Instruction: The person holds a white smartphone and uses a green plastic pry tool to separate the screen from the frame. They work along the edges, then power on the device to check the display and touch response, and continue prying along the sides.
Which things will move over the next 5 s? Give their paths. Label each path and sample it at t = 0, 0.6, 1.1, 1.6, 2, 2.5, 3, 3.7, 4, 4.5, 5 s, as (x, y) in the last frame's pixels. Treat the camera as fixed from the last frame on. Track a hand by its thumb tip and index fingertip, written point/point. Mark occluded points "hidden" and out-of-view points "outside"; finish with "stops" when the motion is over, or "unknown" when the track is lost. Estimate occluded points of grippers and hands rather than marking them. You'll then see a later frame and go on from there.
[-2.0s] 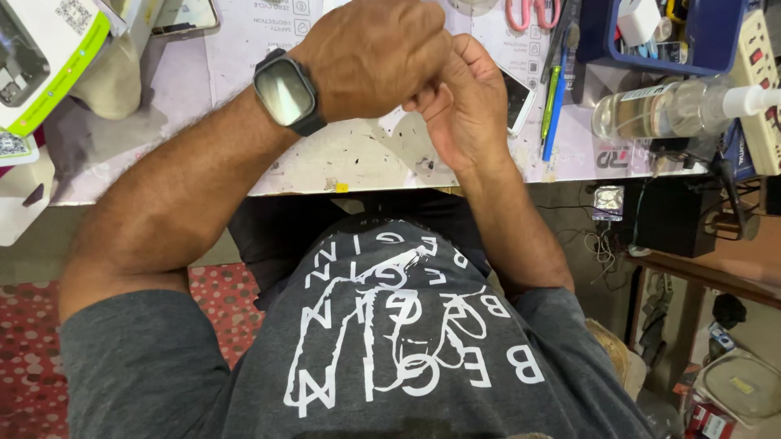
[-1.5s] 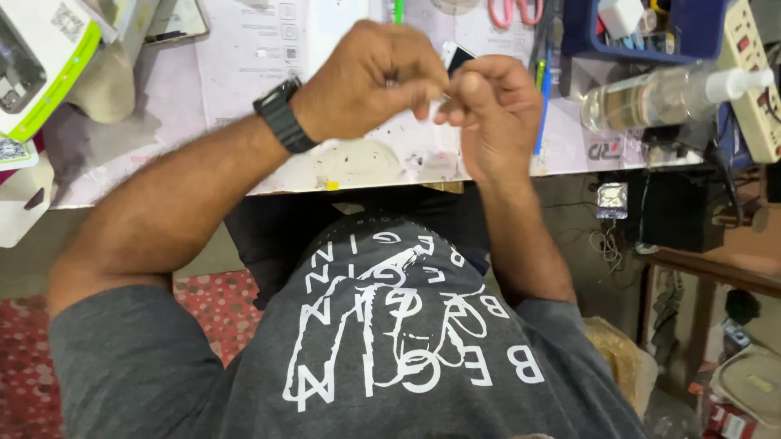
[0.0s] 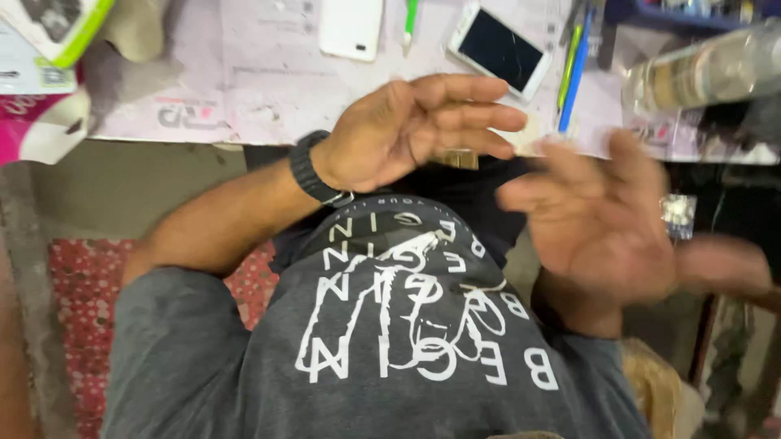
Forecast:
white smartphone: (499, 51) (475, 70) (476, 75) (499, 43) (499, 41) (497, 27) outside outside outside outside (438, 1)
white phone back cover: (350, 22) (350, 22) (350, 22) (350, 46) (337, 27) (398, 10) outside outside outside outside outside
left hand: (397, 86)/(495, 101) (365, 76)/(357, 71) (361, 38)/(326, 30) (337, 17)/(324, 24) outside/(306, 10) outside outside outside outside outside outside
right hand: (752, 265)/(599, 132) (485, 104)/(500, 59) (478, 106)/(499, 60) (514, 53)/(489, 40) (518, 36)/(485, 38) (508, 25)/(468, 28) outside outside outside outside (455, 0)/outside

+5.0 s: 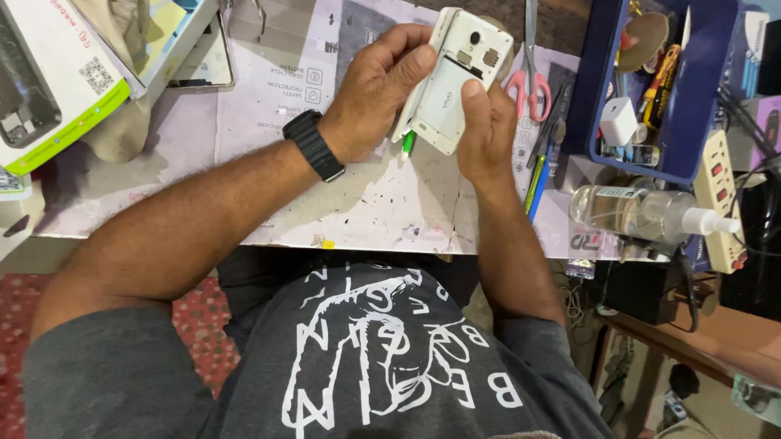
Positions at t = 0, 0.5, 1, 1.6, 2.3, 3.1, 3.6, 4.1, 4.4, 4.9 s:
white smartphone: (459, 82) (462, 77) (446, 74) (431, 75) (422, 86) (419, 95) (423, 92) (425, 58) (413, 63) (415, 58)
white phone back cover: (422, 76) (442, 75) (440, 74) hidden hidden hidden hidden (413, 59) (396, 65) (397, 61)
left hand: (425, 55)/(444, 42) (441, 70)/(460, 41) (448, 94)/(460, 37) (398, 21)/(457, 46) (396, 34)/(446, 44) (391, 36)/(455, 62) (397, 41)/(451, 58) (406, 38)/(432, 2) (395, 38)/outside (404, 51)/outside
right hand: (475, 85)/(451, 71) (459, 70)/(450, 57) (448, 60)/(474, 17) (459, 78)/(477, 12) (400, 128)/(471, 32) (403, 136)/(454, 43) (411, 111)/(475, 44) (391, 123)/(439, 49) (394, 128)/(438, 54) (404, 126)/(432, 62)

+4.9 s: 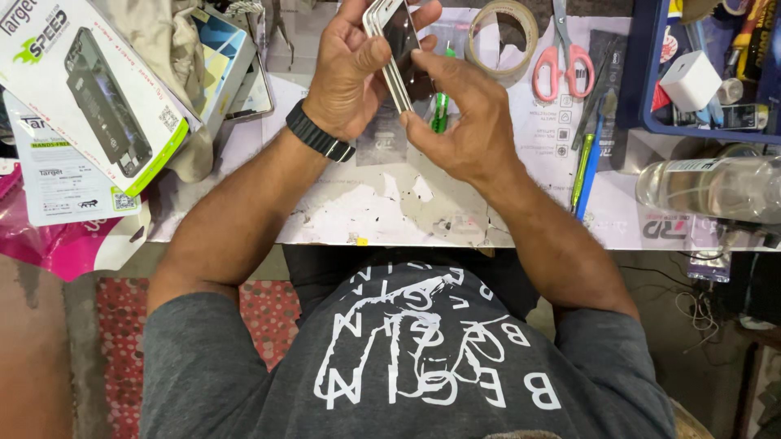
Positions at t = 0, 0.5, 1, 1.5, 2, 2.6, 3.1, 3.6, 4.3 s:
white smartphone: (403, 52) (426, 57) (421, 58) (406, 60) (397, 51) (378, 62) (376, 62) (374, 65) (381, 53)
white phone back cover: (386, 59) (382, 68) (386, 70) (391, 48) (384, 36) hidden hidden hidden hidden
left hand: (380, 47)/outside (357, 10)/(387, 4) (358, 8)/(394, 4) (386, 41)/(408, 10) (396, 43)/(404, 6) (344, 8)/outside outside outside/(379, 0) outside
right hand: (409, 117)/(417, 52) (442, 63)/(432, 49) (437, 66)/(438, 35) (399, 102)/(425, 41) (386, 103)/(411, 42) (382, 139)/(411, 56) (372, 129)/(420, 51) (377, 134)/(418, 55) (369, 138)/(419, 57)

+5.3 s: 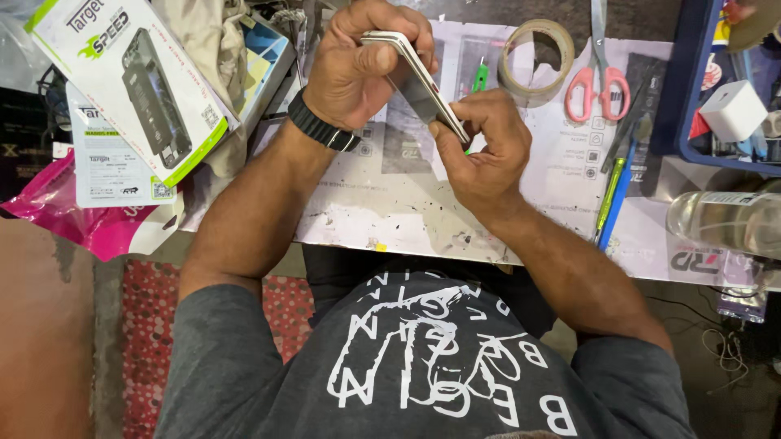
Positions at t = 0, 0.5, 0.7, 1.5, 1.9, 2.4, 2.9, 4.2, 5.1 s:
white smartphone: (419, 87) (417, 81) (411, 73) (465, 47) (472, 79) (478, 82) (485, 65) (485, 56) (496, 51)
left hand: (383, 59)/(403, 35) (389, 53)/(406, 28) (392, 44)/(407, 22) (442, 81)/(443, 59) (447, 92)/(441, 79) (459, 87)/(450, 74) (448, 55)/(442, 54) (448, 69)/(446, 52) (474, 87)/(467, 62)
right hand: (436, 122)/(453, 114) (434, 122)/(452, 115) (433, 119)/(448, 114) (461, 93)/(493, 63) (488, 79)/(494, 50) (504, 74)/(499, 65) (530, 54)/(525, 36) (521, 64)/(527, 44) (488, 71)/(488, 27)

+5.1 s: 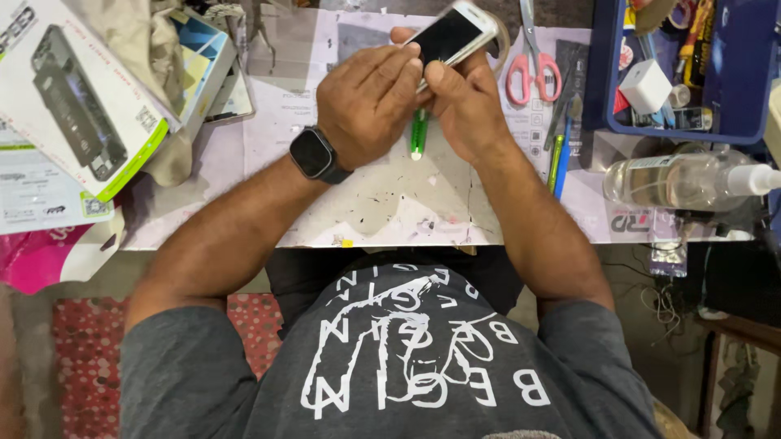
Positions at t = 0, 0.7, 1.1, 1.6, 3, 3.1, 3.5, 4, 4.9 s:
white smartphone: (444, 44) (382, 65) (362, 79) (360, 81) (364, 87) (364, 88) (366, 85) (366, 87) (373, 95)
left hand: (425, 80)/(418, 55) (362, 23)/(368, 38) (310, 35)/(390, 53) (297, 25)/(383, 45) (319, 29)/(380, 70) (320, 29)/(379, 70) (319, 22)/(389, 54) (333, 33)/(380, 67) (340, 38)/(397, 63)
right hand: (438, 65)/(435, 20) (396, 102)/(400, 100) (383, 115)/(383, 114) (379, 117)/(377, 118) (387, 144)/(372, 102) (387, 145)/(372, 102) (389, 136)/(371, 96) (376, 145)/(365, 100) (385, 110)/(374, 104)

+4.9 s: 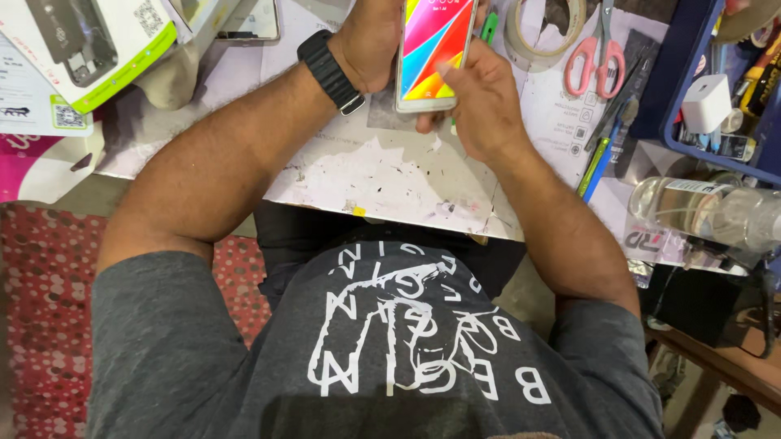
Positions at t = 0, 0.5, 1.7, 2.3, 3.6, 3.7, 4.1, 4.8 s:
white smartphone: (434, 45) (431, 36) (426, 33) (422, 34) (418, 43) (421, 50) (419, 43) (423, 51)
left hand: outside/(471, 12) outside/(465, 4) outside/(459, 7) outside outside outside outside outside
right hand: (444, 66)/(429, 56) (421, 110)/(430, 56) (407, 123)/(418, 42) (404, 123)/(419, 43) (445, 77)/(460, 25) (448, 77)/(465, 28) (434, 90)/(465, 35) (418, 114)/(460, 32)

